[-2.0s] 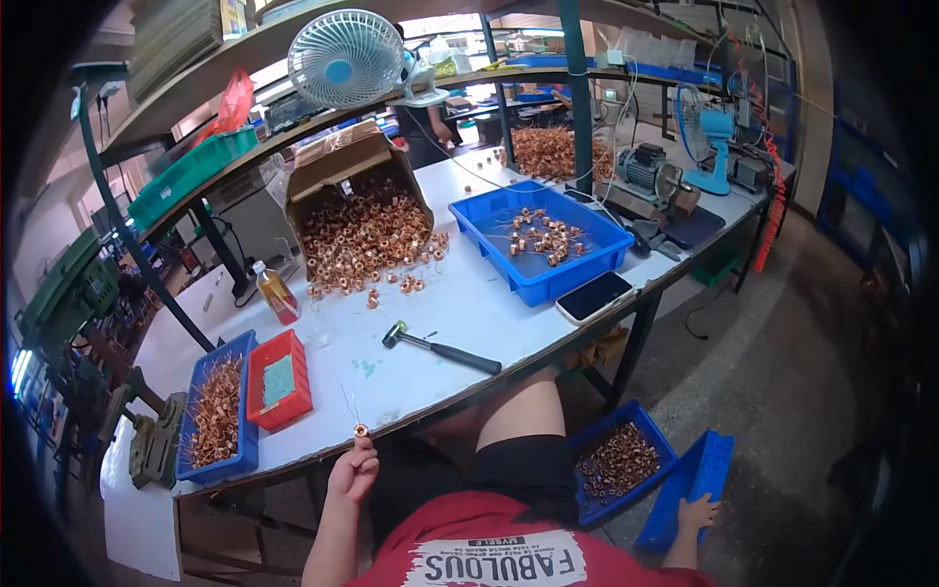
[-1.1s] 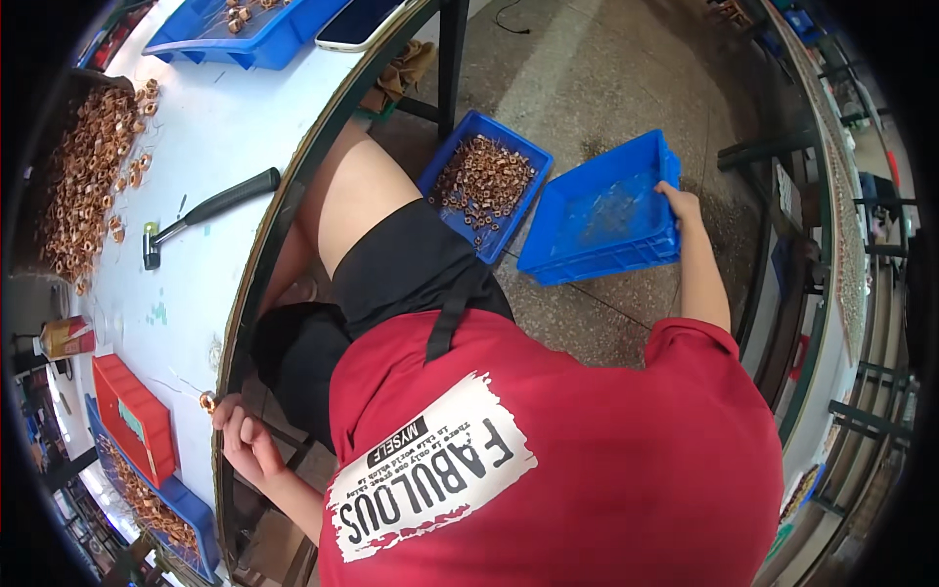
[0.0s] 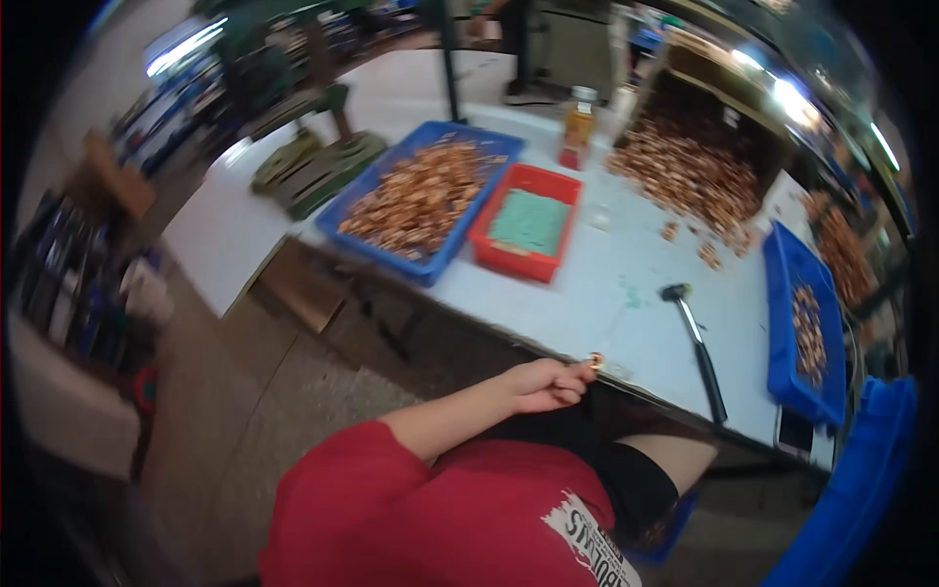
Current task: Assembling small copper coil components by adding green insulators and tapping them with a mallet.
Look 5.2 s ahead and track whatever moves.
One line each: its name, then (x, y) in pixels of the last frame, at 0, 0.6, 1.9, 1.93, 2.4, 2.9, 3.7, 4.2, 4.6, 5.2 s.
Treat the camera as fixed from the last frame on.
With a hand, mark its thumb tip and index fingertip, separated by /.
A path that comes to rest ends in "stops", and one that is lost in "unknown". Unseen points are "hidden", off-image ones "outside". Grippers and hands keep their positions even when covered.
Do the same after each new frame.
empty blue plastic trays: (858, 484) (579, 251) (330, 252) (324, 254) (304, 239) stops
copper wire coil: (596, 361) hidden (673, 282) (672, 279) (671, 267) (665, 292) (678, 306) (684, 300) (695, 298) (697, 303)
small green insulator: hidden hidden hidden hidden hidden hidden hidden (709, 285) (703, 305) (703, 304)
left hand: (578, 379)/(592, 366) (616, 386)/(627, 379) (485, 270)/(494, 252) (485, 268)/(494, 250) (491, 182)/(497, 159) (646, 293)/(656, 275) (671, 312)/(674, 306) (678, 306)/(684, 304) (690, 302)/(698, 306) (692, 306)/(701, 305)

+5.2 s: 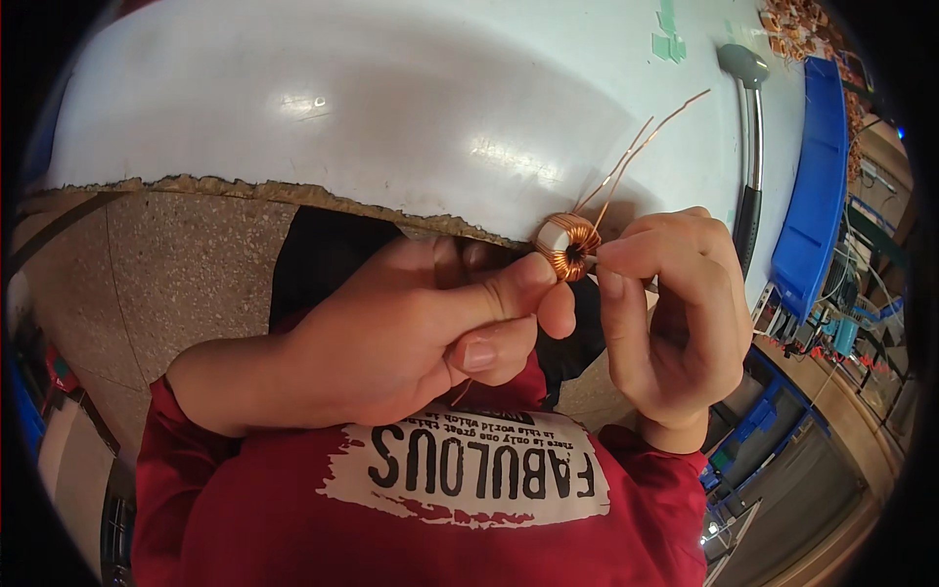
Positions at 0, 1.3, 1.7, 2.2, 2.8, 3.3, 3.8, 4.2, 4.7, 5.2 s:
copper wire coil: (566, 247) (549, 206) (561, 220) (546, 211) (539, 217) (533, 222) (545, 219) (543, 216) (587, 310) (674, 308)
mallet with yellow tip: (753, 161) (753, 161) (753, 161) (777, 351) (802, 425) (706, 302) (709, 316) (790, 356) (746, 205) (754, 234)
small green insulator: (591, 260) hidden (582, 223) (566, 217) hidden hidden hidden hidden hidden hidden
left hand: (538, 263)/(580, 258) (534, 234)/(571, 250) (537, 241)/(571, 250) (527, 232)/(562, 247) unknown
right hand: (607, 268)/(613, 252) (606, 227)/(587, 216) (761, 221)/(779, 193) (724, 395)/(707, 365) (769, 417)/(731, 372) (702, 351)/(694, 342) (693, 331)/(704, 319) (740, 352)/(734, 334) (733, 254)/(744, 262) (666, 341)/(707, 299)

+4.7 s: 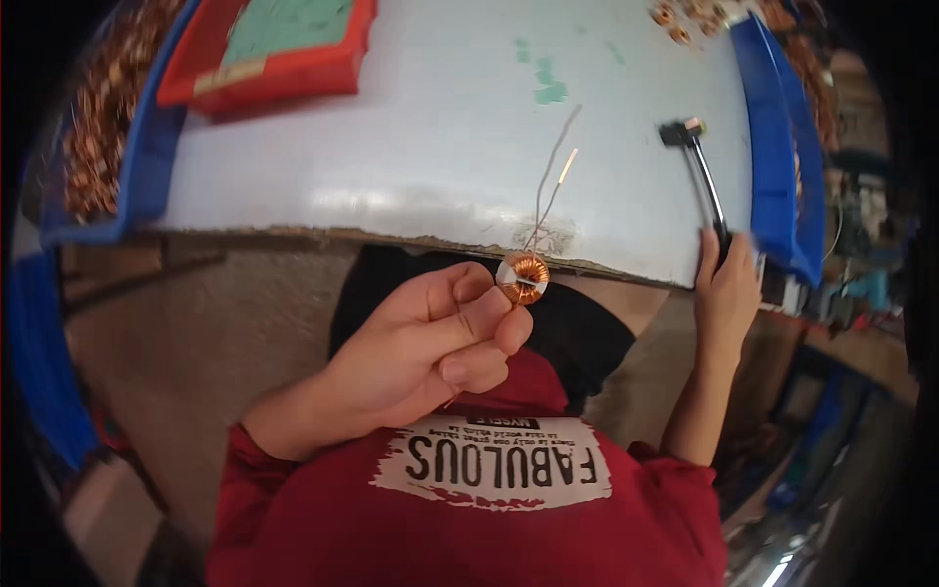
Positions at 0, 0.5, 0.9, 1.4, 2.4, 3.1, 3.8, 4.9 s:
copper wire coil: (522, 277) (604, 272) (616, 265) (606, 259) hidden hidden hidden hidden
mallet with yellow tip: (707, 191) (708, 210) stops
copper wire coil: hidden outside outside outside outside outside (708, 41) (614, 258)
left hand: (504, 296)/(492, 306) (576, 294)/(552, 281) (608, 249)/(621, 203) (614, 220)/(616, 208) (563, 182)/(569, 168) (561, 207)/(569, 190) (574, 195)/(570, 165) (597, 266)/(609, 221)
right hand: (710, 239)/(724, 243) (602, 295)/(634, 259) (600, 294)/(626, 263) (588, 288)/(613, 265) (890, 220)/(890, 229) outside (686, 50)/(691, 49) (670, 239)/(701, 188)

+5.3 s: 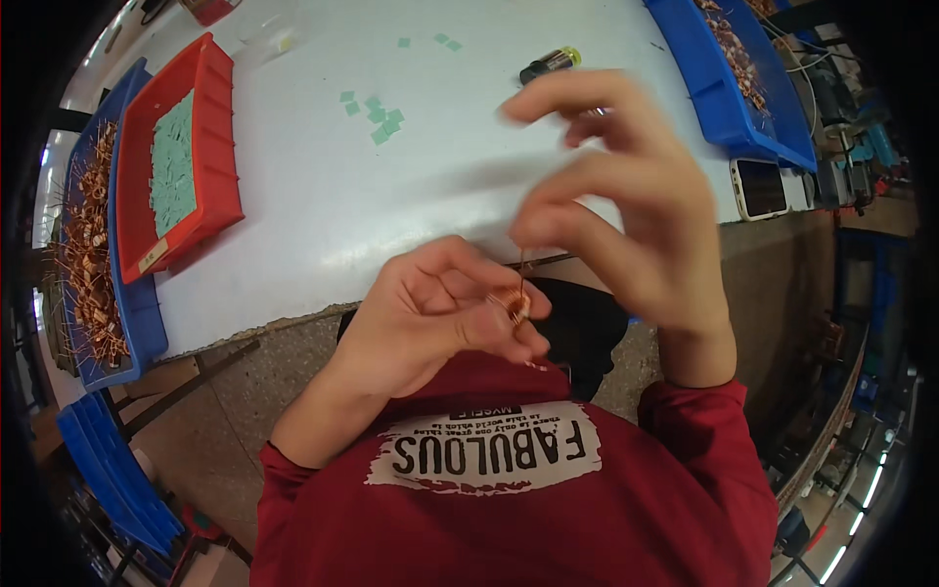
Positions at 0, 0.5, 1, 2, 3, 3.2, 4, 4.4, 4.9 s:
copper wire coil: (509, 307) (510, 322) (441, 273) (448, 277) (479, 324) (510, 352) (404, 284) (426, 308) (401, 258)
left hand: (501, 317)/(516, 282) (480, 323)/(511, 278) (421, 286)/(429, 243) (426, 284)/(431, 226) (497, 347)/(441, 309) (511, 375)/(472, 343) (420, 295)/(381, 294) (408, 313)/(449, 295) (408, 276)/(381, 255)
right hand: (527, 229)/(529, 224) (507, 183)/(507, 212) (539, 302)/(554, 252) (508, 356)/(530, 355) (551, 308)/(569, 315) (530, 281)/(552, 276) (506, 340)/(503, 334) (530, 311)/(520, 314) (497, 323)/(485, 311)

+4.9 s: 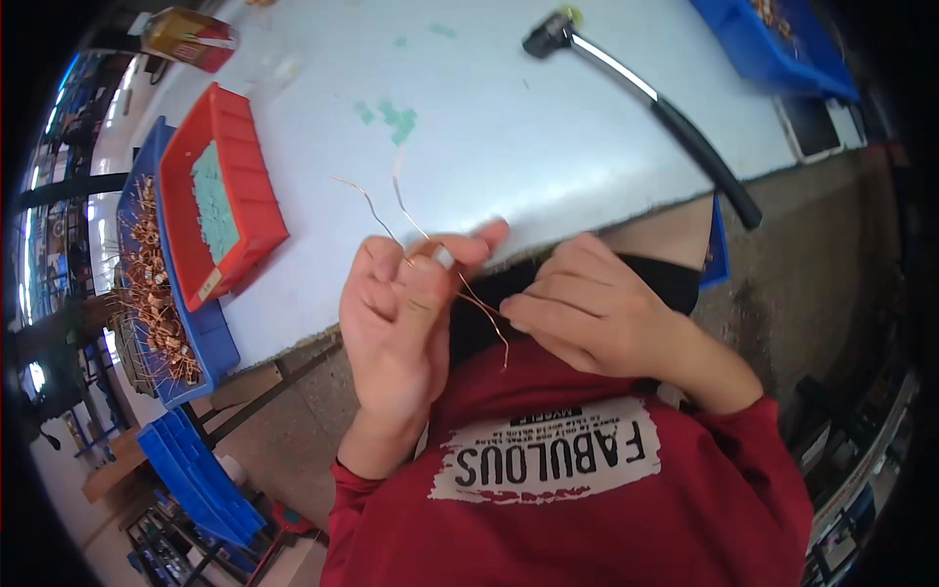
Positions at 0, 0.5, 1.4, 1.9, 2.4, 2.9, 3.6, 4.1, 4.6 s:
mallet with yellow tip: (653, 101) (653, 101) (653, 101) (653, 101) (653, 101) (653, 101) (653, 101) (653, 101) (670, 78)
copper wire coil: (430, 257) (508, 282) (429, 280) (452, 270) (522, 268) (564, 258) (577, 262) (564, 244) (519, 252)
small green insulator: hidden hidden hidden (439, 20) (573, 284) (586, 272) (582, 275) (578, 265) (525, 261)
left hand: (430, 275)/(406, 258) (527, 292)/(519, 242) (428, 277)/(459, 280) (454, 266)/(488, 256) (517, 283)/(548, 258) (552, 291)/(579, 259) (559, 302)/(579, 260) (565, 296)/(575, 241) (525, 282)/(535, 257)
right hand: (539, 309)/(520, 298) (507, 244)/(517, 267) (468, 35)/(484, 30) (475, 60)/(471, 56) (586, 294)/(587, 281) (590, 286)/(583, 275) (601, 282)/(575, 276) (743, 222)/(747, 168) (696, 130)/(705, 105)

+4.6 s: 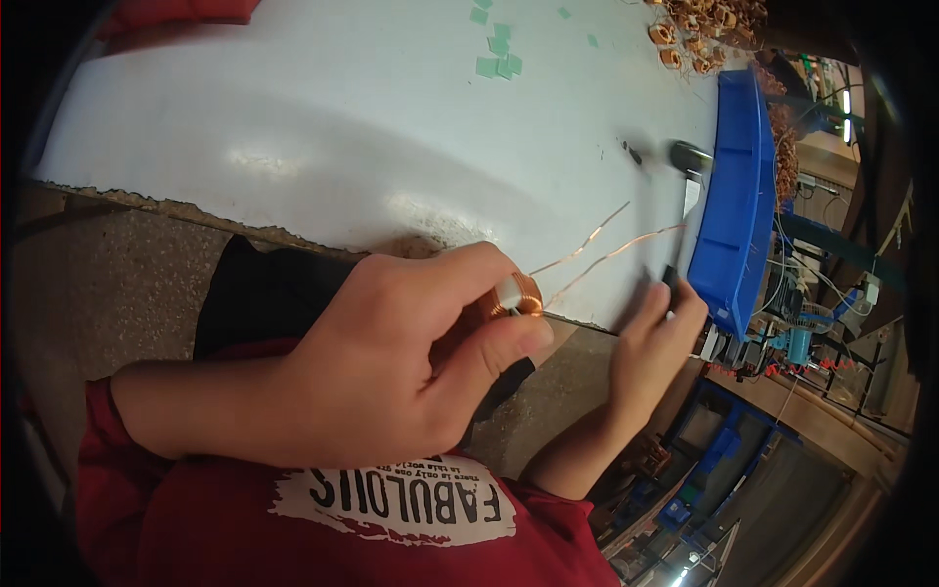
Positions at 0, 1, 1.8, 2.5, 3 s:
mallet with yellow tip: (679, 249) (614, 370) (682, 392) (650, 356) (644, 370)
copper wire coil: (514, 298) (500, 289) (511, 275) stops
small green insulator: (515, 313) (514, 293) (524, 280) hidden hidden
left hand: (506, 336)/(524, 314) (486, 300)/(505, 330) (495, 289)/(519, 316) (494, 279)/(524, 310) (501, 280)/(530, 316)
right hand: (654, 289)/(672, 279) (595, 400)/(586, 406) (636, 414)/(612, 409) (611, 383)/(602, 388) (601, 379)/(611, 368)

